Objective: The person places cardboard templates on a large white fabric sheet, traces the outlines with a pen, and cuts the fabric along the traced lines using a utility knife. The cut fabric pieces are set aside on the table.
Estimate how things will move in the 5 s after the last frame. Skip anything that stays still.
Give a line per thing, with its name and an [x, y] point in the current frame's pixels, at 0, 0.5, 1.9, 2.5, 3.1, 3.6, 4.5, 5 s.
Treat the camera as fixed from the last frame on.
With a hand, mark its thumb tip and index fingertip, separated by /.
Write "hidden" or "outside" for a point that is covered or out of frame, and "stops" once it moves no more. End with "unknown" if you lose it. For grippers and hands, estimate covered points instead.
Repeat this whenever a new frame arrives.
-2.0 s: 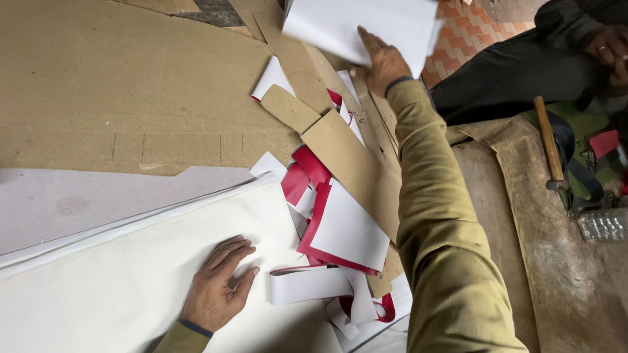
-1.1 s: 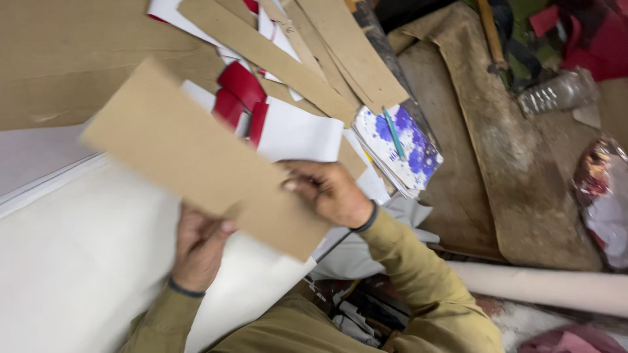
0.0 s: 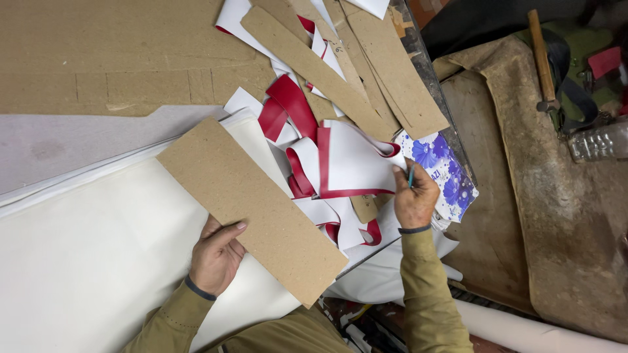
rectangular cardboard template: [252, 211] [383, 114] stops
teal utility knife: [411, 176] [534, 197] [512, 185] [448, 36] [298, 151] [302, 132] [313, 81] [248, 138]
folded white fabric piece with red border: [355, 162] [480, 174] [455, 157] [378, 31] [281, 45] stops
bunch of red and white fabric strips: [289, 123] [299, 117] [328, 33] [279, 39] [291, 34] stops
looped white fabric strip: [316, 211] [316, 211] [316, 211] [316, 211] [316, 211] [316, 211] [300, 45] [306, 87]
large white fabric sheet: [128, 250] [128, 250] [128, 250] [128, 250] [128, 250] [128, 250] [72, 316] outside
left hand: [241, 225]/[244, 198] [348, 127]/[323, 95] outside [279, 24]/outside [206, 257]/[178, 218] [223, 281]/[192, 230] [224, 286]/[193, 229] [126, 291]/[76, 238]
right hand: [395, 166]/[399, 160] [526, 191]/[523, 183] [498, 167]/[501, 163] [428, 25]/[423, 24] [292, 160]/[300, 152] [319, 138]/[322, 103] [297, 79]/[302, 60] [194, 268]/[174, 212]

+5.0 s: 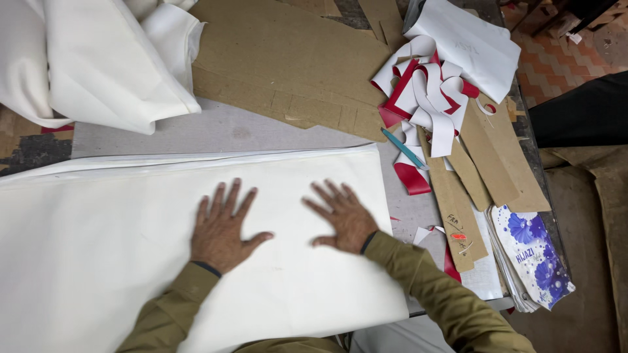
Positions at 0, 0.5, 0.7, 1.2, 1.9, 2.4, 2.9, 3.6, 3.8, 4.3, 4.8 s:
large white fabric sheet: [186, 250] [197, 225] stops
large cardboard template marked F XS/XXS: [289, 64] [289, 64] [289, 64] [284, 56] [282, 41] [283, 46] [279, 49] [276, 61] stops
narrow curved cardboard template: hidden hidden hidden hidden hidden hidden hidden [268, 67] [283, 161] [265, 228] [248, 225]
small labeled cardboard template: hidden hidden hidden [294, 108] [295, 91] [276, 128] [273, 130] [272, 131] [269, 129] [256, 121] [256, 121]
left hand: [271, 235]/[251, 188] [203, 193]/[173, 152] [202, 194]/[172, 152] [239, 105]/[232, 96] [252, 54]/[249, 44] [250, 84]/[214, 69] [247, 100]/[209, 81] [244, 108]/[215, 93] [215, 136]/[226, 126] [207, 207]/[194, 186] [175, 217]/[170, 210]
right hand: [313, 237]/[310, 191] [311, 127]/[313, 106] [315, 117]/[311, 103] [318, 103]/[317, 93] [295, 113]/[290, 113] [325, 108]/[328, 108] [324, 96]/[323, 76] [315, 110]/[311, 99] [321, 216]/[316, 203] [312, 234]/[313, 224] [331, 79]/[316, 57]

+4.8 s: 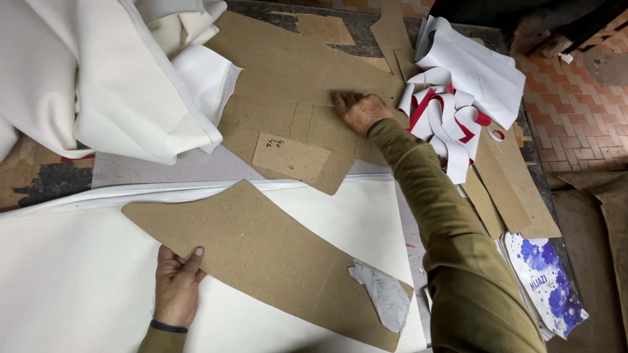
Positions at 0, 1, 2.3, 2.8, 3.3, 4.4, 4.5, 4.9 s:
large cardboard template marked F XS/XXS: [304, 83] [300, 99] [413, 153] [280, 222] [225, 229] [248, 271] [247, 272] [254, 267]
narrow curved cardboard template: [270, 255] [186, 249] [217, 153] stops
wide curved cardboard template: hidden [295, 244] [250, 132] stops
small labeled cardboard template: [289, 157] [289, 157] [295, 175] [298, 150] [300, 128] stops
left hand: [199, 250]/[194, 243] [255, 287]/[245, 266] [256, 155]/[270, 159] [213, 276]/[210, 236] outside/[138, 327] outside/[138, 322] outside/[116, 326] outside/[100, 313]
right hand: [351, 107]/[337, 86] [333, 167]/[338, 125] [529, 140]/[519, 150] [388, 182]/[383, 192] [340, 160]/[332, 150] [380, 321]/[396, 276] [381, 320]/[399, 275] [385, 314]/[401, 275]

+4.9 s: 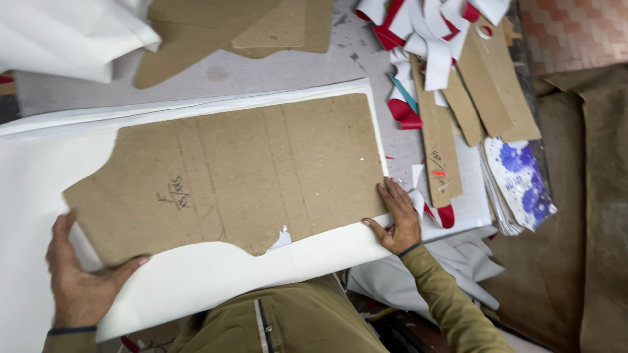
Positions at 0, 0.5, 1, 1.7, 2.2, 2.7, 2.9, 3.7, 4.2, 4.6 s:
large cardboard template marked F XS/XXS: [231, 176] [220, 187] [218, 190] [245, 179] [250, 181] [254, 179] [255, 179] [250, 180] [243, 186] [237, 197]
left hand: [143, 260]/[68, 217] [104, 215]/[72, 210] [100, 228]/[69, 211] [93, 224]/[59, 211] [95, 229]/[62, 217] [98, 228]/[64, 215] [98, 229]/[65, 217] [90, 232]/[59, 218] [94, 222]/[69, 207] [102, 221]/[70, 194]
right hand: [364, 223]/[381, 186] [363, 223]/[379, 187] [365, 223]/[378, 190] [372, 201]/[392, 176] [386, 160]/[391, 153] [380, 146]/[391, 133] [374, 123]/[386, 112] [364, 194]/[378, 173] [366, 231]/[380, 197] [368, 230]/[381, 199]

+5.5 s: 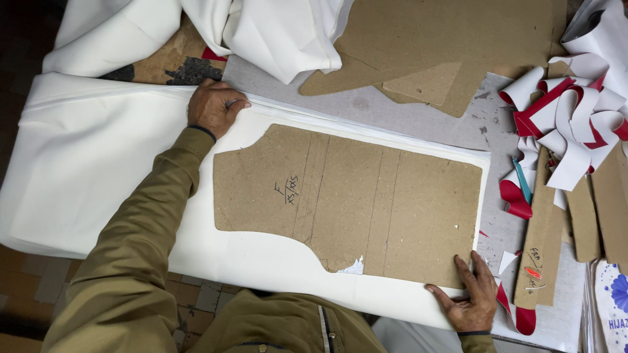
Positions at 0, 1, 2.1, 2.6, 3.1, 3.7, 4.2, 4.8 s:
large white fabric sheet: [235, 191] [234, 189] [261, 201] [261, 201] [261, 201] [261, 201] [273, 200] [274, 198]
left hand: [249, 105]/[245, 103] [250, 95]/[245, 93] [225, 244]/[215, 190] [215, 239]/[208, 187] [215, 232]/[215, 182] [217, 228]/[225, 181] [214, 226]/[222, 181] [214, 235]/[214, 185]
right hand: [430, 290]/[459, 261] [417, 149]/[426, 134] [426, 280]/[461, 256] [435, 292]/[474, 265] [447, 285]/[481, 270] [458, 274]/[486, 272] [465, 278]/[475, 271] [461, 274]/[493, 255]

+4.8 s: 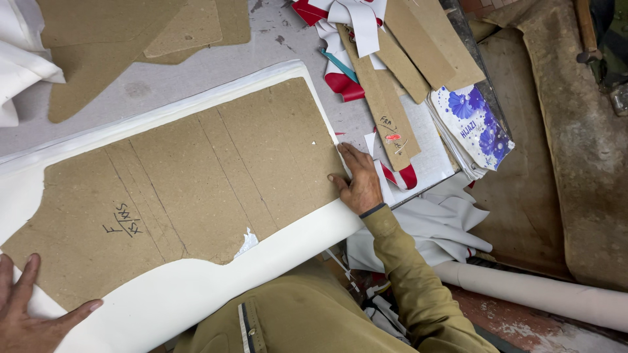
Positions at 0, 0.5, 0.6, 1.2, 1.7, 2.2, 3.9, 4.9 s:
teal utility knife: [339, 66] [339, 66] [339, 66] [339, 66] [339, 66] [339, 66] [60, 186] [12, 221]
large white fabric sheet: [137, 226] [132, 222] [130, 222] [113, 241] stops
left hand: [93, 309]/[44, 265] [90, 312]/[90, 287] [100, 306]/[104, 282] [89, 314]/[23, 265] [82, 314]/outside [82, 317]/[3, 245] [133, 260]/[24, 239] [130, 257]/[27, 239]
right hand: [330, 177]/[341, 145] [320, 138]/[331, 121] [320, 140]/[328, 123] [318, 154]/[318, 136] [313, 155]/[315, 136] [313, 150]/[313, 132] [87, 182]/[64, 182] [18, 225]/outside

